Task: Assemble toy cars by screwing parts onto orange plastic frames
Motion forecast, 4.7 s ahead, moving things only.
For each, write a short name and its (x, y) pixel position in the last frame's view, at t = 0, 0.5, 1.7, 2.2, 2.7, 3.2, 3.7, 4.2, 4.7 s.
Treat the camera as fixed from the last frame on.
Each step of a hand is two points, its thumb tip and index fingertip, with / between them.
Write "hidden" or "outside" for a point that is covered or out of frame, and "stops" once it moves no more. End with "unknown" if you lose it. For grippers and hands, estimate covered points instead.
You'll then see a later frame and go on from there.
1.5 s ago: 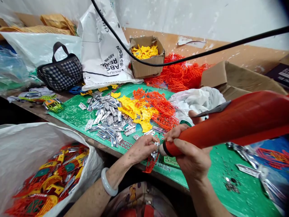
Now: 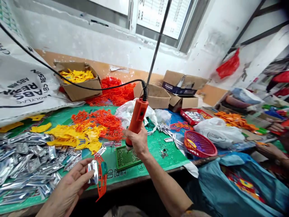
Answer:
red electric screwdriver: (137, 119) (153, 104) stops
orange plastic toy car frame: (100, 175) (111, 178) (119, 185) (118, 179) (120, 170) (118, 176) (119, 177) (119, 178) (123, 174)
small silver toy part: hidden hidden (121, 180) (120, 180) (120, 181) (118, 194) hidden hidden hidden
left hand: (100, 171)/(96, 159) (107, 182)/(105, 167) (110, 172)/(110, 167) (117, 183)/(121, 194) (115, 184)/(121, 179) (112, 199)/(117, 187) (112, 197)/(116, 186) (112, 198)/(115, 193) (111, 194)/(118, 188)
right hand: (123, 130)/(129, 126) (163, 140)/(164, 136) (119, 190)/(114, 171) (116, 187)/(112, 178) (125, 180)/(126, 178) (126, 190)/(125, 188) (125, 189)/(124, 189) (125, 190)/(122, 187) (129, 186)/(127, 186)

